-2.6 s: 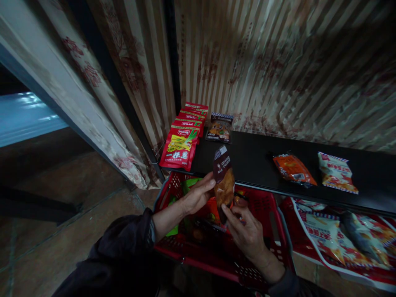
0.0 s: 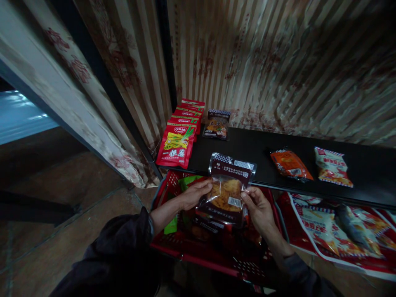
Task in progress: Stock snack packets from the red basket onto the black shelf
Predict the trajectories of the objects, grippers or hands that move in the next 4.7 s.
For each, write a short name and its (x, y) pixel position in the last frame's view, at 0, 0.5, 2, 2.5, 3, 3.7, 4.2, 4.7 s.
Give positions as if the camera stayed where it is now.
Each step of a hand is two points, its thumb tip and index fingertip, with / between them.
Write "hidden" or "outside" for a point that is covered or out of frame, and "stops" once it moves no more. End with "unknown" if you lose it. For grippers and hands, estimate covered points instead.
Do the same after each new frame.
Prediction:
brown potato slices packet: (226, 191) (221, 177) (226, 174) (230, 172) (239, 176) (240, 169) (232, 169) (231, 169)
left hand: (214, 186)/(219, 183) (208, 174)/(213, 172) (217, 198)/(218, 172) (224, 204)/(225, 173) (231, 211)/(237, 186) (220, 188)/(220, 180) (217, 186)/(218, 178) (215, 184)/(214, 179)
right hand: (243, 194)/(245, 196) (237, 200)/(235, 192) (242, 195)/(245, 188) (234, 209)/(234, 191) (241, 211)/(248, 196) (257, 192)/(247, 189) (246, 194)/(245, 190) (241, 195)/(241, 192)

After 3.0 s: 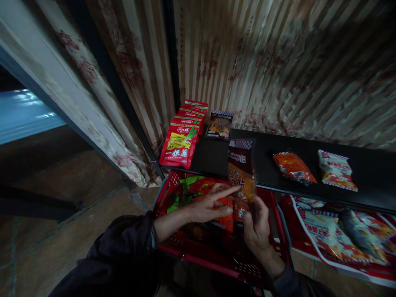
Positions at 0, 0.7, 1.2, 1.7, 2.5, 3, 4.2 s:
brown potato slices packet: (241, 177) (242, 170) (234, 170) (233, 170) (224, 175) (228, 181) (228, 183)
left hand: (233, 211)/(239, 187) (222, 189)/(222, 181) (219, 186)/(220, 178) (217, 184)/(216, 180) (209, 174)/(206, 186) (210, 181)/(206, 192) (211, 184)/(209, 193)
right hand: (243, 212)/(250, 197) (259, 193)/(249, 190) (248, 196)/(247, 191) (243, 196)/(243, 193) (240, 198)/(238, 197) (246, 195)/(243, 190) (247, 182)/(247, 186)

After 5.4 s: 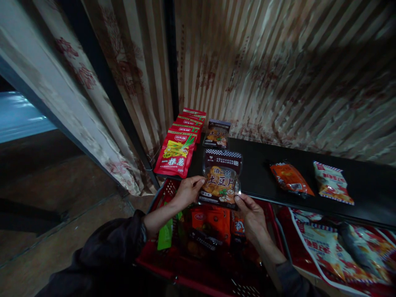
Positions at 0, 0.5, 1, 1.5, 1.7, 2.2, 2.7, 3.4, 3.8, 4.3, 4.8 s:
brown potato slices packet: (221, 178) (222, 149) (218, 138) (218, 139) (218, 139) (217, 140) (217, 140) (216, 139) stops
left hand: (204, 180)/(207, 183) (205, 154)/(209, 152) (207, 143)/(205, 137) (210, 147)/(207, 139) (209, 148)/(206, 138) (211, 149)/(207, 139) (213, 147)/(208, 138) stops
right hand: (236, 196)/(236, 195) (232, 163)/(234, 164) (226, 146)/(226, 148) unknown

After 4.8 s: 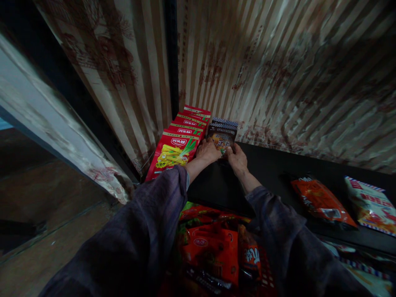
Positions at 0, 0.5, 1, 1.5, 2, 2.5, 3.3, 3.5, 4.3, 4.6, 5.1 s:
brown potato slices packet: (203, 284) (203, 284) (203, 284) (203, 284) (203, 284) (203, 284) (203, 284) (203, 284) (205, 280) (215, 251) (226, 213)
left hand: (220, 150)/(210, 141) (219, 151)/(211, 143) (220, 151)/(210, 144) (222, 151)/(211, 143) (219, 151)/(210, 143) (220, 152)/(213, 140) (227, 175)/(230, 171) (218, 224)/(219, 219) (196, 265)/(199, 269) (210, 228)/(209, 232) (213, 187)/(205, 197)

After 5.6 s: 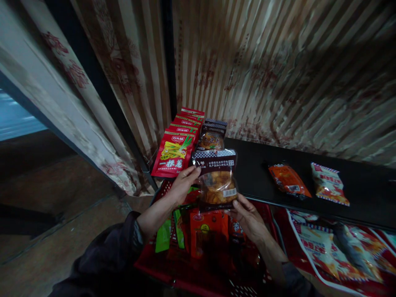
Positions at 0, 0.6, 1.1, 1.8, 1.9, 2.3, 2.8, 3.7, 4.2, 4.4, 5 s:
brown potato slices packet: (216, 177) (212, 188) (216, 179) (216, 179) (217, 178) (223, 176) (225, 171) (239, 185) (244, 183) (235, 185) (224, 177)
left hand: (203, 168)/(204, 171) (200, 164)/(196, 171) (208, 176)/(208, 175) (213, 182)/(211, 179) (214, 184)/(213, 178) (215, 198)/(215, 175) (216, 200)/(215, 171) (235, 224)/(236, 183) (220, 198)/(225, 181) (215, 186)/(215, 184) (217, 189)/(214, 187)
right hand: (234, 202)/(230, 193) (229, 206)/(224, 197) (233, 202)/(230, 193) (234, 200)/(236, 191) (235, 200)/(237, 191) (238, 198)/(242, 190) (241, 197)/(247, 187) (231, 226)/(245, 186) (247, 199)/(245, 190) (244, 197)/(240, 191) (239, 197)/(237, 191)

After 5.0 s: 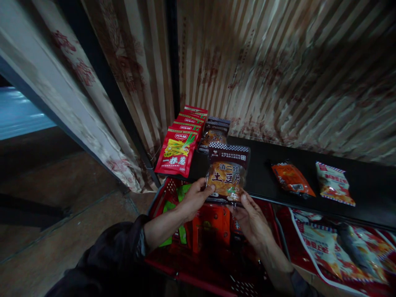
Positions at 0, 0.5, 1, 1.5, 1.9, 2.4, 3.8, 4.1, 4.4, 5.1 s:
brown potato slices packet: (226, 174) (224, 177) (216, 179) (217, 179) (217, 178) (219, 186) (234, 185) (226, 171) (226, 168) (219, 173)
left hand: (220, 186)/(217, 184) (214, 178)/(213, 176) (208, 172)/(205, 176) (207, 172)/(205, 175) (208, 173)/(207, 173) (214, 180)/(211, 176) (215, 204)/(220, 182) (213, 195)/(214, 170) (211, 195)/(211, 170) (206, 173)/(203, 179)
right hand: (241, 194)/(239, 189) (234, 200)/(233, 187) (231, 203)/(226, 194) (230, 202)/(224, 195) (228, 204)/(222, 195) (237, 197)/(232, 192) (258, 188)/(254, 185) (244, 194)/(241, 186) (239, 198)/(238, 187) (235, 202)/(234, 190)

